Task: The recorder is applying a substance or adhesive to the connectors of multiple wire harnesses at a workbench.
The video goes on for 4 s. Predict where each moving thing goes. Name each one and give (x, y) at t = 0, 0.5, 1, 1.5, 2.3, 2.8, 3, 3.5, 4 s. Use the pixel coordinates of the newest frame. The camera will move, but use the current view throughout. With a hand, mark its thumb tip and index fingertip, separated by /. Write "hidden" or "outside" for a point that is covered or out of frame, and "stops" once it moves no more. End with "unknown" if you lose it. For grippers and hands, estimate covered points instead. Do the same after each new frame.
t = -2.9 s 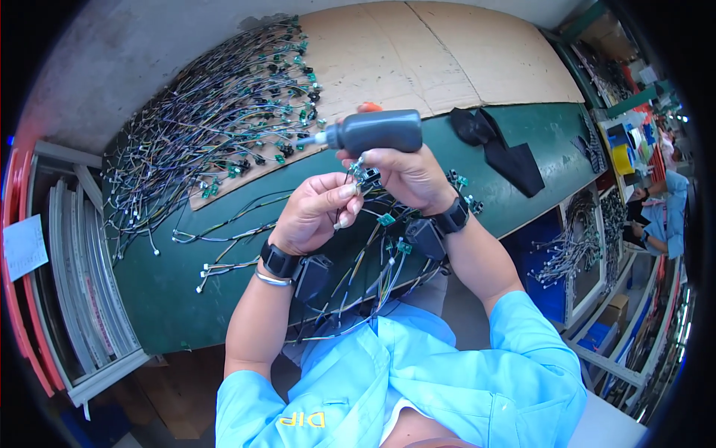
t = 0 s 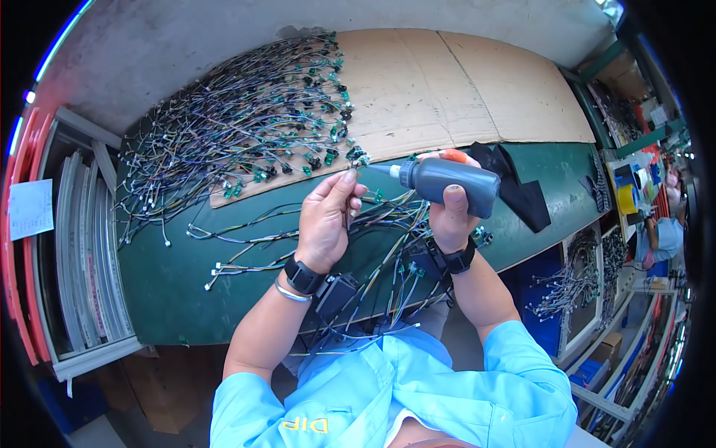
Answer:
dark squeeze bottle with nozzle: (447, 184) (446, 184) (444, 182) (430, 155) (420, 154) (440, 165) (418, 159) (420, 156) (459, 184)
single wire harness with green connectors: (347, 207) (348, 207) (348, 208) (334, 202) (359, 205) (347, 199) (359, 203) (362, 213) (343, 201)
left hand: (347, 175)/(354, 174) (345, 174)/(353, 175) (345, 174)/(354, 176) (320, 165)/(333, 165) (373, 193)/(376, 188) (354, 184)/(360, 179) (369, 193)/(376, 187) (382, 200)/(385, 196) (357, 183)/(357, 181)
right hand: (452, 190)/(449, 152) (448, 190)/(446, 150) (443, 187)/(445, 150) (423, 161)/(429, 130) (400, 170)/(424, 128) (428, 179)/(444, 135) (403, 174)/(423, 128) (406, 180)/(414, 128) (456, 192)/(457, 145)

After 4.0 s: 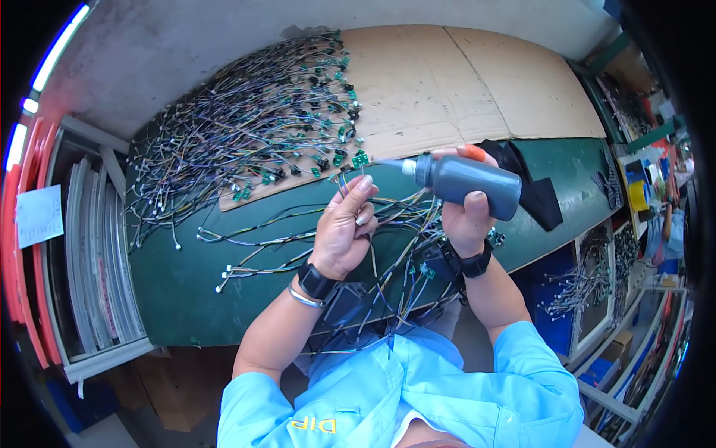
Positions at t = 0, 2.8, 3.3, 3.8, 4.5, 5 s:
dark squeeze bottle with nozzle: (468, 183) (456, 180) (454, 180) (456, 180) (454, 178) (460, 179)

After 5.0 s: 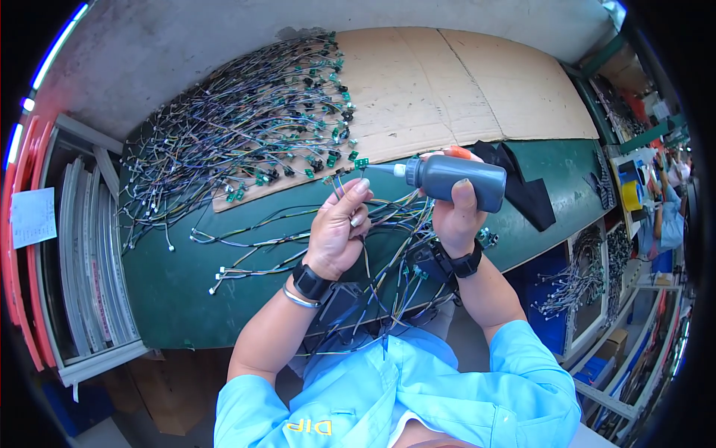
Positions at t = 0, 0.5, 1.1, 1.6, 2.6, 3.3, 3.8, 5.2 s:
dark squeeze bottle with nozzle: (455, 180) (453, 180) (453, 177) (419, 151) (432, 161) hidden hidden (540, 193)
single wire harness with green connectors: (348, 205) (348, 204) (346, 205) (358, 209) (83, 72) (299, 66) (296, 68) hidden
black cloth: (520, 186) (520, 186) (520, 186) (520, 186) (520, 186) (520, 186) (520, 186) (537, 191)
left hand: (359, 185)/(360, 183) (361, 186)/(361, 182) (355, 183)/(358, 184) (367, 189)/(376, 189) (115, 53)/(115, 58) (329, 67)/(325, 71) (320, 68)/(318, 67) (464, 137)/(471, 134)
right hand: (461, 184)/(455, 147) (459, 186)/(453, 147) (466, 174)/(450, 146) (412, 164)/(419, 125) (410, 165)/(440, 135) unknown

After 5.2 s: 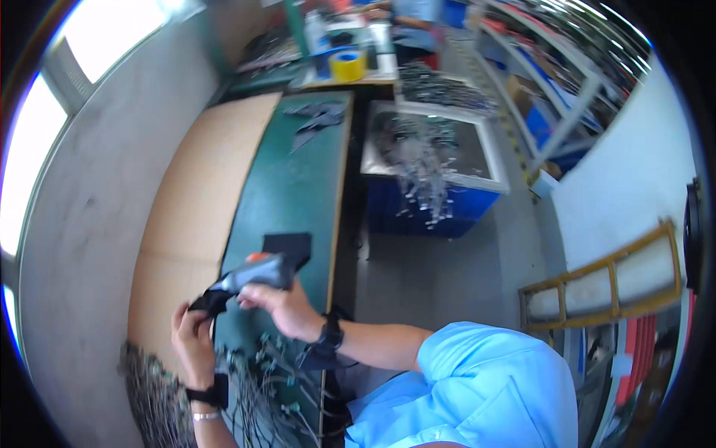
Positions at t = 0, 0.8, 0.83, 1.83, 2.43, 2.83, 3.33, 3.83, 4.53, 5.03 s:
dark squeeze bottle with nozzle: (257, 276) (245, 321) (247, 318) (272, 319) (283, 328) (274, 330) (276, 323) (278, 304) (287, 308) (295, 309)
black cloth: (272, 253) (259, 285) (266, 278) (268, 265) (274, 273) stops
bundle of wire harnesses: (260, 398) (260, 398) (260, 398) (260, 398) (254, 393) (256, 384) (258, 373) (249, 371) (263, 379) (244, 377)
left hand: (205, 321)/(203, 315) (202, 355)/(198, 348) (202, 352)/(199, 342) (210, 293)/(211, 286) (317, 405)/(259, 380) unknown
right hand: (252, 287)/(252, 259) (243, 336)/(237, 302) (243, 335)/(238, 301) (260, 337)/(262, 295) (268, 346)/(271, 306) (259, 347)/(263, 308) (264, 337)/(265, 304) (278, 318)/(273, 301) (275, 316)/(279, 289) (281, 315)/(283, 287)

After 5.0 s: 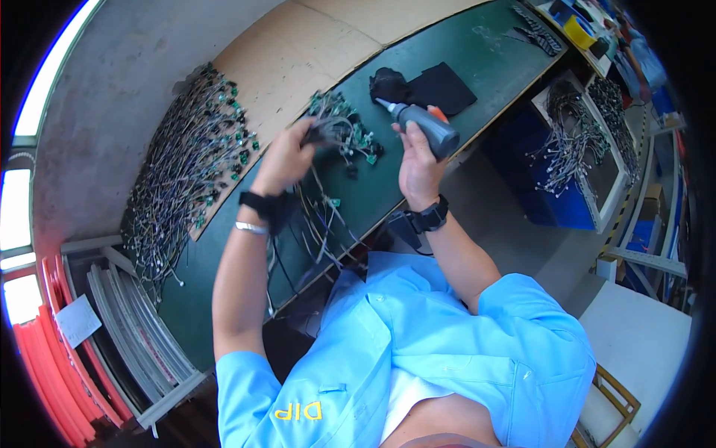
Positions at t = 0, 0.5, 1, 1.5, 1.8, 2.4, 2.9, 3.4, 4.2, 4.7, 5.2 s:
dark squeeze bottle with nozzle: (426, 129) (423, 129) (322, 129) (325, 121) (324, 122) (322, 124) (325, 125) (377, 120) (280, 102) (275, 105) (276, 107)
single wire harness with green connectors: hidden hidden hidden hidden hidden hidden (245, 161) (259, 153) (264, 165) (271, 170) (269, 170)
left hand: (316, 144)/(320, 124) (339, 202)/(312, 167) (274, 207)/(270, 178) (316, 220)/(296, 187) (295, 219)/(284, 198) (177, 193)/(181, 172) (263, 150)/(257, 138) (267, 141)/(268, 132) (265, 145)/(268, 140) stops
right hand: (411, 122)/(430, 104) (405, 134)/(419, 114) (335, 110)/(305, 126) (334, 101)/(299, 118) unknown

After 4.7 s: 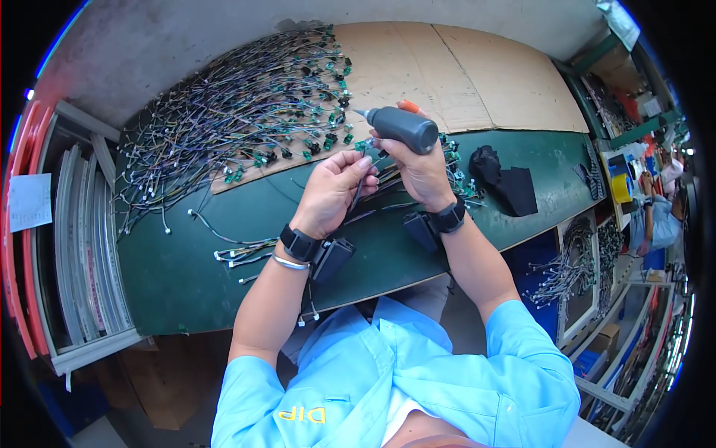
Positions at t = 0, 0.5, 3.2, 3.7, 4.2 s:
dark squeeze bottle with nozzle: (403, 128) (404, 130) hidden (440, 161) (440, 163)
single wire harness with green connectors: (358, 185) (358, 184) (343, 179) stops
left hand: (365, 159)/(369, 158) (365, 158)/(369, 155) (354, 155)/(357, 155) stops

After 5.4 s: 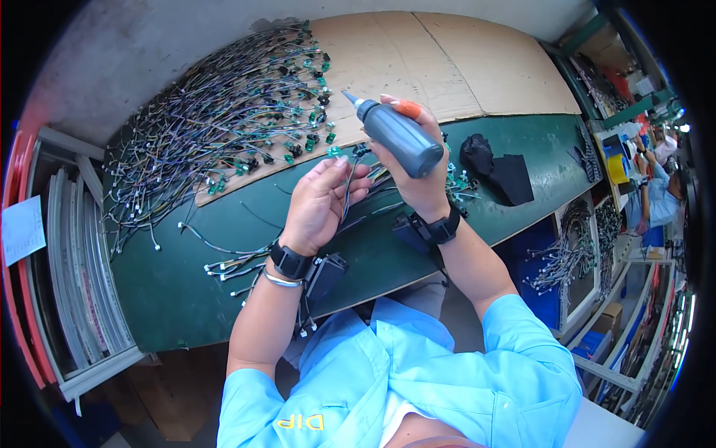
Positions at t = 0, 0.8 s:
left hand: (346, 161)/(352, 162) (357, 168)/(369, 169)

